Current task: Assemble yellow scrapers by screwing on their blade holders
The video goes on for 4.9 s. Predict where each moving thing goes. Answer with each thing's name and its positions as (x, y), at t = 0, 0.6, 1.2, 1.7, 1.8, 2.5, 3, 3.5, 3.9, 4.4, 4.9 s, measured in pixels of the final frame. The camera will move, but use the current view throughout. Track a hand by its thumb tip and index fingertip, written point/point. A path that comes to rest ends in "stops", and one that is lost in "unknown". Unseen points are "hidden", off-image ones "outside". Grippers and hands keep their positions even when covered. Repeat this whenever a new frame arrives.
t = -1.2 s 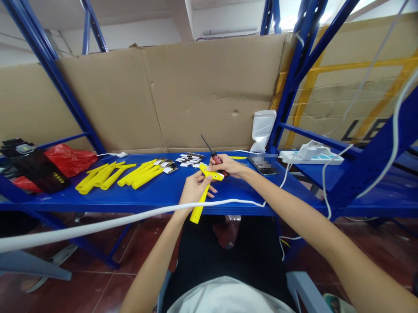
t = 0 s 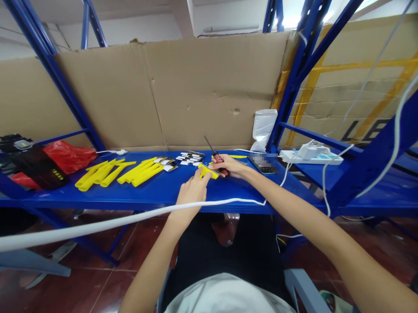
yellow T-shaped scraper: (205, 174) (194, 172) (187, 172) (184, 178) (181, 174) (190, 172) (194, 174) (197, 178) stops
red and black screwdriver: (216, 156) (227, 148) (175, 207) (191, 164) (207, 148) (219, 158) (224, 152) (223, 149) (219, 152) stops
left hand: (200, 186)/(211, 177) (197, 169)/(189, 158) (189, 164)/(177, 161) (183, 165)/(173, 162) (180, 166)/(170, 162) (191, 166)/(183, 151) (197, 166)/(190, 155) (202, 170)/(196, 162) stops
right hand: (208, 169)/(217, 163) (215, 148)/(223, 153) (176, 240)/(176, 234) (185, 187)/(191, 182) (200, 166)/(202, 164) (217, 172)/(224, 166) (217, 163)/(224, 161) (211, 160)/(221, 157) (207, 166)/(218, 160) stops

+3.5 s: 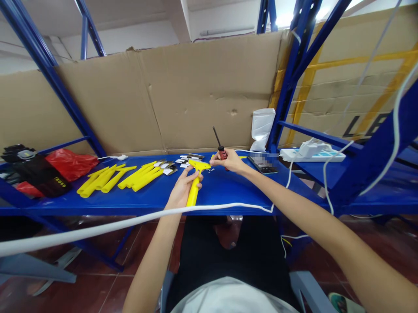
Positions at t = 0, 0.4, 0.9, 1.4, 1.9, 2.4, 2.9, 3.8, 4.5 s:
red and black screwdriver: (221, 150) (217, 154) (217, 155) (217, 154) (217, 154) (217, 153) (217, 154) (215, 157) (214, 158)
right hand: (209, 163)/(220, 159) (205, 169)/(217, 162) (206, 169)/(214, 164) (207, 170)/(214, 162) (206, 170)/(216, 163) (207, 169)/(217, 162) (207, 170)/(216, 163) (207, 173)/(216, 165) (209, 174)/(216, 165)

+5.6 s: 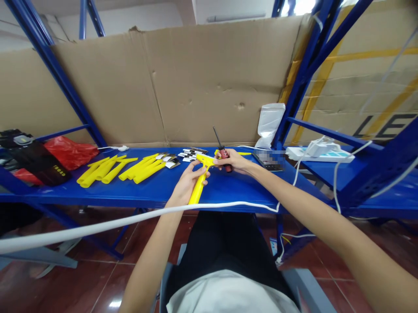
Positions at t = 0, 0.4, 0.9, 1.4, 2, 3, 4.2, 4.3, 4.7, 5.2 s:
red and black screwdriver: (222, 150) (224, 150) (220, 155) (219, 155) (221, 156) (242, 132) (217, 142) stops
left hand: (208, 169)/(203, 160) (198, 164)/(190, 157) (195, 165)/(189, 153) (199, 168)/(190, 150) (199, 168)/(190, 151) (203, 167)/(196, 159) (208, 170)/(201, 161) (209, 170)/(202, 161) stops
right hand: (213, 164)/(220, 159) (212, 160)/(221, 158) (215, 166)/(218, 163) (217, 165)/(219, 162) (219, 167)/(222, 163) (223, 141)/(237, 140) (203, 160)/(214, 153) (204, 161)/(216, 152) (204, 160)/(216, 154) (205, 162)/(219, 154)

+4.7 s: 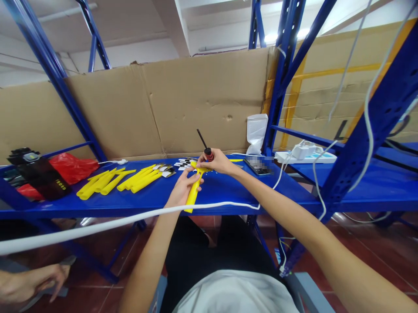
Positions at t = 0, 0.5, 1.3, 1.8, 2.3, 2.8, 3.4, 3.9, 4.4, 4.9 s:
red and black screwdriver: (208, 152) (208, 151) (235, 131) (253, 159) (238, 166) (234, 168) (229, 173) (234, 168) stops
left hand: (202, 175)/(195, 168) (203, 176)/(197, 169) (193, 172)/(187, 164) (199, 175)/(193, 167) (202, 175)/(195, 168) stops
right hand: (195, 166)/(207, 160) (196, 168)/(209, 161) (230, 137)/(237, 134) (256, 159)/(261, 152) (240, 168)/(243, 161) (236, 171)/(238, 164) (236, 180)/(230, 180) (236, 171)/(240, 162) (236, 171)/(242, 157) (238, 175)/(240, 167)

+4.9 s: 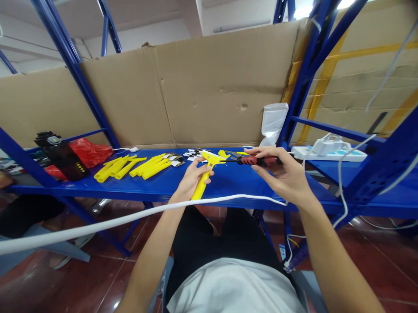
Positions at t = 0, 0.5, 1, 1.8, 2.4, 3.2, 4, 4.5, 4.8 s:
right hand: (252, 167)/(256, 159) (251, 163)/(258, 149) (250, 163)/(258, 151) (252, 168)/(255, 160) (256, 154)/(264, 150) (255, 160)/(258, 158) (256, 159)/(261, 150) (256, 158)/(260, 156) (256, 158)/(259, 155)

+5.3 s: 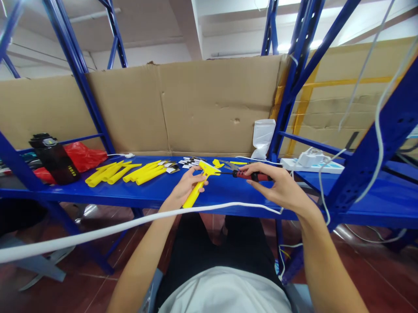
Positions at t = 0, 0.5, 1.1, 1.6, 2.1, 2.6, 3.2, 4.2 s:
red and black screwdriver: (243, 174) (242, 172) (245, 172) (233, 153) (225, 147) (243, 164) stops
left hand: (210, 178)/(202, 169) (208, 177)/(201, 168) (208, 179)/(203, 169) (200, 171)/(193, 162) (204, 174)/(198, 166) (211, 179)/(205, 170) stops
right hand: (245, 181)/(243, 176) (244, 174)/(246, 170) (244, 174)/(248, 167) (234, 159)/(232, 153) (218, 148)/(222, 135) (242, 168)/(251, 154) (240, 171)/(251, 156) (242, 170)/(249, 158)

